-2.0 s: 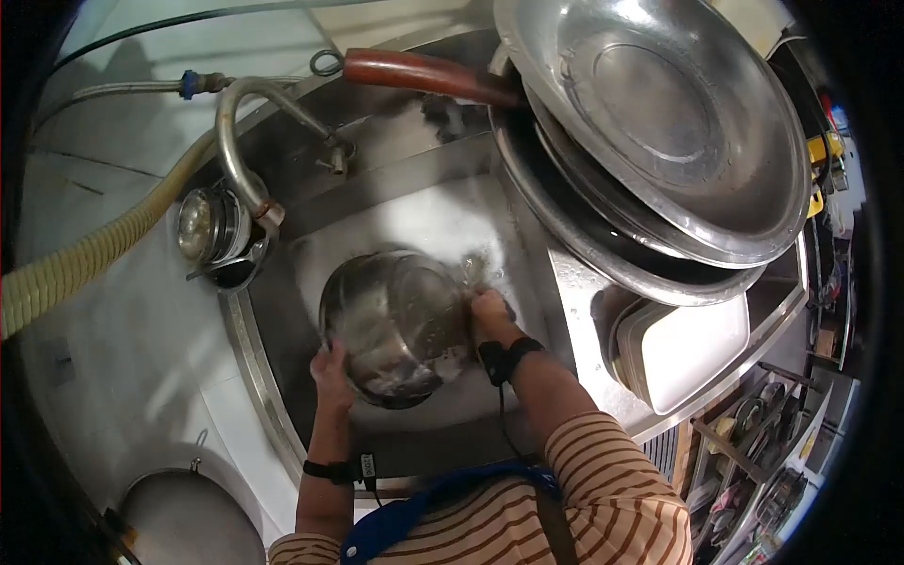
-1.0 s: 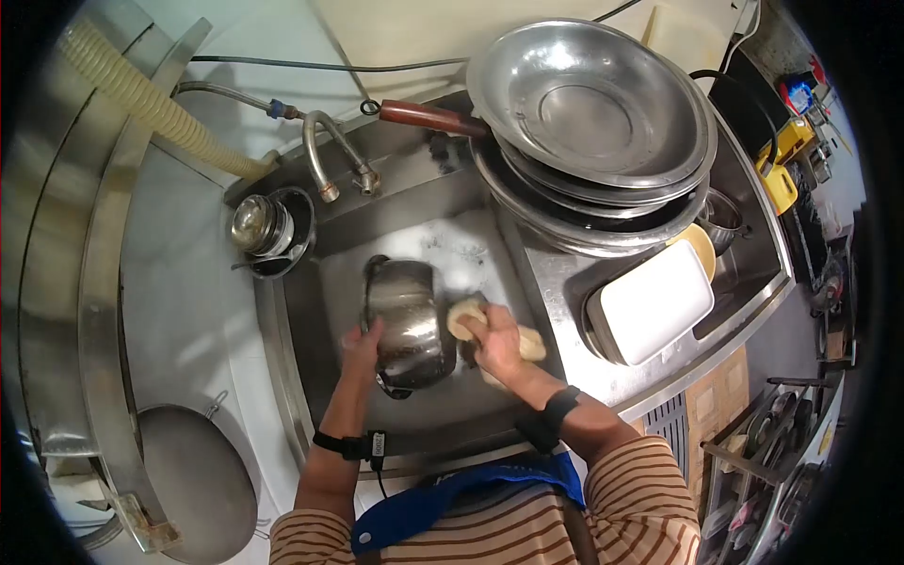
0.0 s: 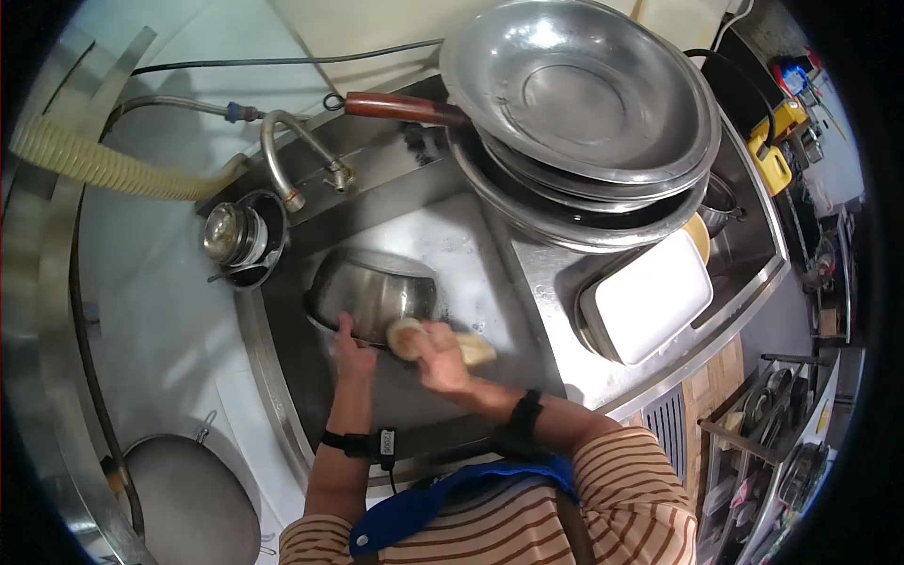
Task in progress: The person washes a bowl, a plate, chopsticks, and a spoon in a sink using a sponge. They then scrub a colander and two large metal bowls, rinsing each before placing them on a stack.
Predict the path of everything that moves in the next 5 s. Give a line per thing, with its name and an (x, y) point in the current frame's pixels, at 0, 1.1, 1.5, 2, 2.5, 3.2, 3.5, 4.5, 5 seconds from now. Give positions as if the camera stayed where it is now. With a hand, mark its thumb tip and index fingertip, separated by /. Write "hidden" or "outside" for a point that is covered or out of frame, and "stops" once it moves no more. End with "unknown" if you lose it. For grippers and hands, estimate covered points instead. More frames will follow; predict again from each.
deep steel mixing bowl: (373, 298) (467, 335) (788, 236) (701, 163) (720, 173) stops
beige loofah sponge: (435, 343) (516, 386) (544, 398) (540, 392) (537, 386) (541, 387) (530, 385) (419, 331) (435, 330)
wide shallow steel basin: (579, 96) (579, 96) (579, 96) (579, 96) (553, 78) (435, 243) (391, 326) (440, 310) (429, 311)
left hand: (342, 313)/(349, 305) outside/(375, 506) (823, 330)/(822, 301) (753, 216)/(754, 208) (512, 125)/(479, 115) (361, 379)/(347, 386) (328, 404)/(326, 401) (386, 327)/(372, 302) (375, 321)/(367, 293)
right hand: (426, 349)/(416, 329) (527, 397)/(513, 388) (552, 407)/(542, 402) (543, 403)/(524, 385) (547, 398)/(533, 385) (553, 386)/(536, 378) (541, 377)/(531, 361) (402, 303)/(401, 284) (430, 290)/(433, 287)

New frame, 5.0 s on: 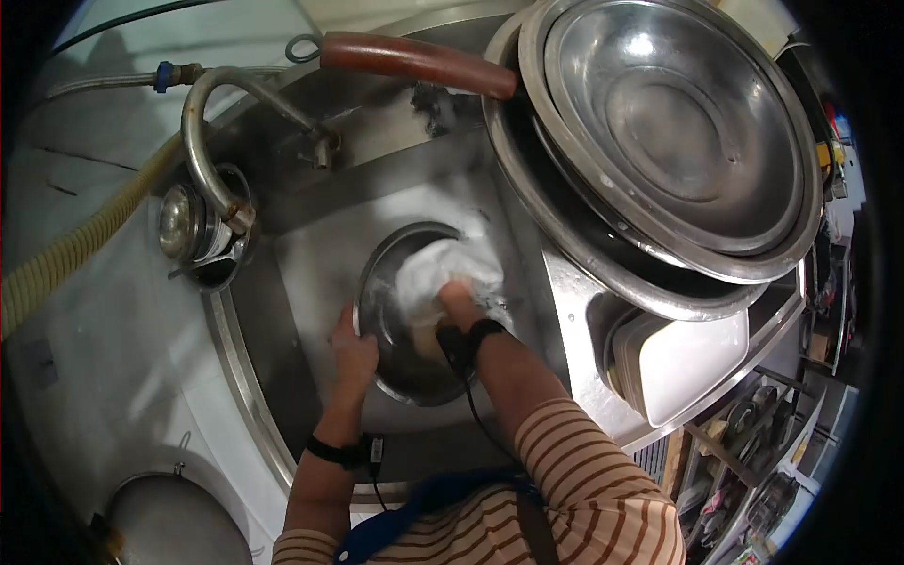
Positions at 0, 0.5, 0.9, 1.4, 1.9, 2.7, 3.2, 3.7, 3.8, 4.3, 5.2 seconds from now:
beige loofah sponge: (432, 328) (397, 225) (454, 278) (439, 260) (381, 294) (361, 272) (462, 285) (470, 277) (462, 281) (421, 338) (415, 266)
wide shallow steel basin: (428, 314) (409, 310) (409, 315) (420, 345) (428, 329) (416, 317) (412, 338) (412, 338) (416, 341) (425, 317) (402, 315)
left hand: (364, 333)/(354, 297) (353, 333)/(340, 307) (341, 357)/(327, 335) (351, 329)/(349, 309) (360, 310)/(358, 295) (357, 313)/(355, 296) (349, 345)/(341, 329) (349, 330)/(346, 305) (354, 332)/(352, 301) (360, 335)/(359, 306) (339, 341)/(328, 310)
right hand: (430, 282)/(433, 277) (401, 251)/(398, 214) (450, 246)/(446, 241) (433, 267)/(444, 243) (364, 292)/(357, 261) (372, 281)/(364, 256) (456, 266)/(453, 252) (463, 282)/(476, 259) (455, 296)/(466, 272) (374, 337)/(369, 324) (382, 267)/(372, 255)

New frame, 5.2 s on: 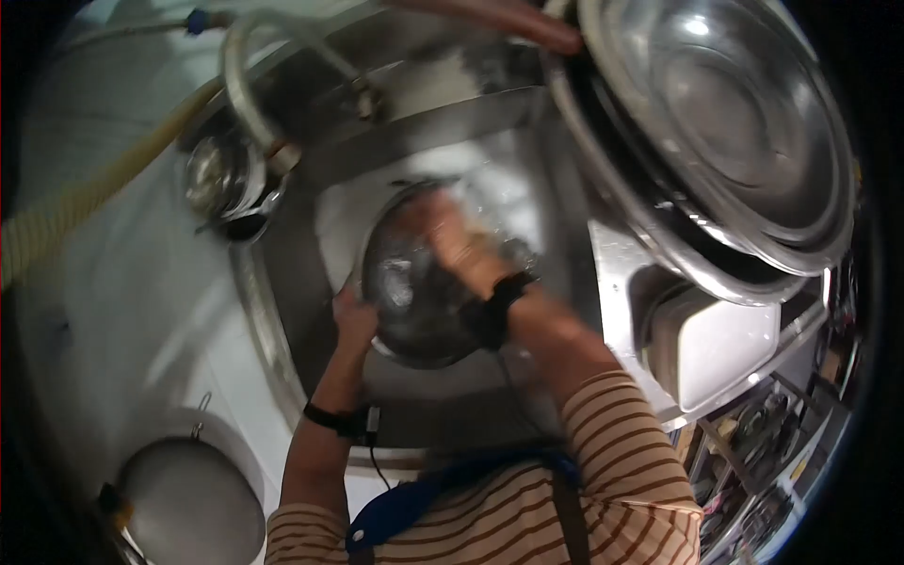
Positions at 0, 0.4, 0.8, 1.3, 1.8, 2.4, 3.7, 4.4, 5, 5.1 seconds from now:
beige loofah sponge: (455, 226) (508, 281) (471, 307) (431, 261) (523, 253) (536, 295) (479, 269) (513, 366) (535, 381) (538, 384)
wide shallow steel basin: (438, 275) (448, 244) (437, 255) (461, 279) (467, 240) (437, 280) (445, 305) (384, 312) (391, 382) (425, 445)
left hand: (372, 300)/(363, 267) (380, 278)/(368, 236) (375, 290)/(365, 250) (380, 267)/(385, 273) (405, 265)/(401, 250) (386, 329)/(390, 321) (403, 300)/(409, 303) (286, 353)/(307, 326) (345, 458)/(332, 430) (390, 555)/(361, 514)
right hand: (421, 225)/(411, 213) (458, 293)/(454, 282) (432, 324)/(424, 315) (414, 241)/(408, 219) (529, 273)/(522, 240) (515, 299)/(490, 275) (451, 282)/(419, 276) (509, 340)/(496, 323) (531, 376)/(518, 354) (535, 392)/(519, 382)

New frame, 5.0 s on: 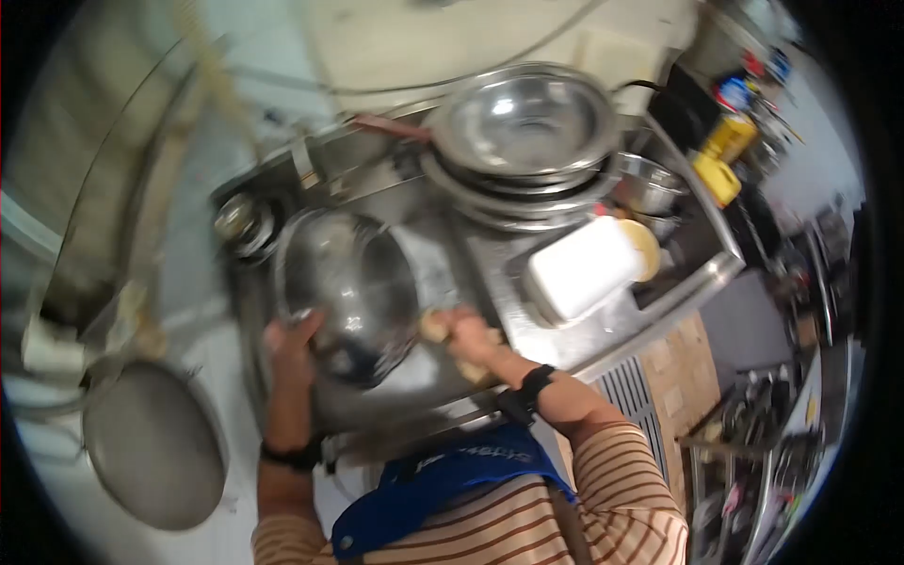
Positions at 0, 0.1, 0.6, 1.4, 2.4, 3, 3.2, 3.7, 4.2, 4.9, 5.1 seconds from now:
beige loofah sponge: (452, 340) (455, 342) hidden hidden (474, 340) (479, 333) (477, 327) (435, 292) (437, 311) (443, 320) (390, 333)
wide shallow steel basin: (347, 298) (372, 281) (771, 204) (692, 244) stops
medium shallow steel bowl: (525, 124) (525, 124) (525, 124) (525, 124) (526, 120) (378, 244) (363, 322) (398, 309) (407, 290) (399, 306) (405, 313)
left hand: (318, 313)/(312, 306) (339, 335)/(325, 311) (761, 259)/(758, 228) (693, 247)/(686, 226) (591, 134)/(589, 113) (335, 191)/(318, 216) (376, 291)/(352, 297) (411, 348)/(399, 337) (377, 297)/(374, 313) (369, 316)/(358, 298) (377, 327)/(365, 314)
right hand: (448, 338)/(433, 317) (456, 352)/(438, 337) (492, 364)/(481, 357) (488, 353)/(476, 344) (491, 350)/(469, 337) (492, 342)/(473, 330) (481, 321)/(467, 303) (421, 295)/(410, 283) (408, 303)/(411, 302) (426, 326)/(426, 323) (385, 303)/(384, 299)

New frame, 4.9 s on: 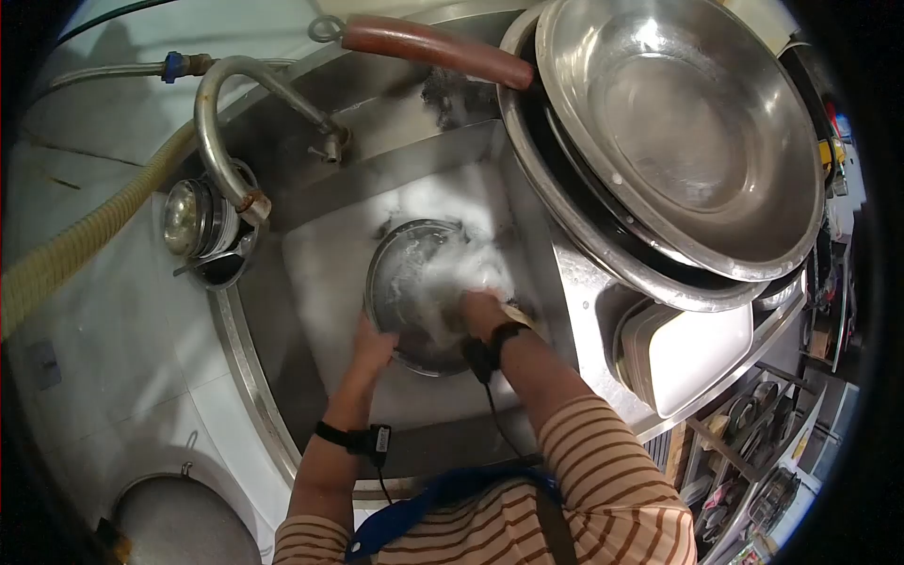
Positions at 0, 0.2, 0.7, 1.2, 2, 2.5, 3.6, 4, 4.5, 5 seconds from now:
beige loofah sponge: (487, 309) (418, 314) (418, 260) (448, 269) (463, 274) (458, 285) (435, 286) (436, 275) (439, 259) (452, 328)
medium shallow steel bowl: (432, 298) (440, 303) (417, 315) (416, 297) (430, 326) (420, 338) (446, 282) (443, 308) (425, 313) (430, 293)
left hand: (395, 335)/(377, 302) (406, 345)/(388, 317) (378, 357)/(367, 328) (374, 335)/(354, 309) (387, 345)/(382, 330) (375, 343)/(370, 331) (411, 335)/(401, 303) (400, 343)/(391, 310) (386, 356)/(383, 339) (385, 334)/(371, 308)
right hand: (466, 317)/(465, 311) (411, 275)/(410, 267) (416, 257)/(411, 235) (442, 242)/(439, 234) (451, 239)/(451, 232) (470, 248)/(481, 242) (401, 304)/(410, 297) (455, 296)/(458, 292) (408, 290)/(395, 277) (398, 355)/(398, 348)

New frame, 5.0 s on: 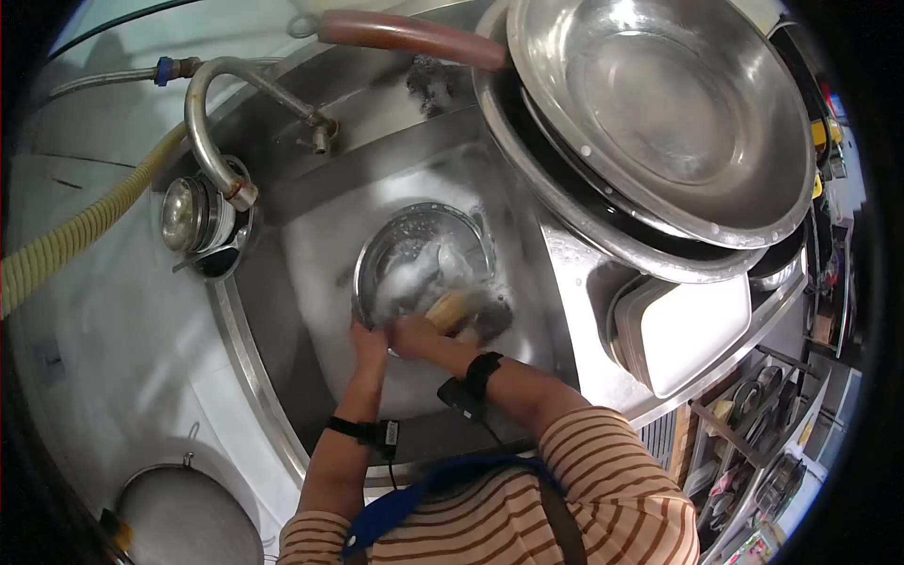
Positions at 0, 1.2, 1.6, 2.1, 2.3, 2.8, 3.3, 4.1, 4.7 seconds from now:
beige loofah sponge: (446, 314) (504, 263) (476, 249) (462, 262) (459, 268) (443, 292) (440, 272) (435, 242) (483, 383)
medium shallow steel bowl: (424, 280) (378, 276) (406, 319) (401, 325) (399, 316) (416, 354) (382, 319) (417, 315) (440, 317)
left hand: (380, 321)/(366, 296) (335, 326)/(314, 279) (349, 331)/(336, 308) (336, 320)/(348, 322) (345, 313)/(355, 316) (390, 324)/(394, 332) (308, 322)/(326, 312) (371, 292)/(374, 288) (421, 337)/(426, 314)
right hand: (394, 341)/(393, 334) (472, 277)/(470, 261) (447, 260)/(434, 237) (442, 263)/(451, 249) (447, 255)/(465, 248) (418, 314)/(410, 299) (457, 315)/(452, 309) (387, 274)/(381, 258) (464, 384)/(458, 361)

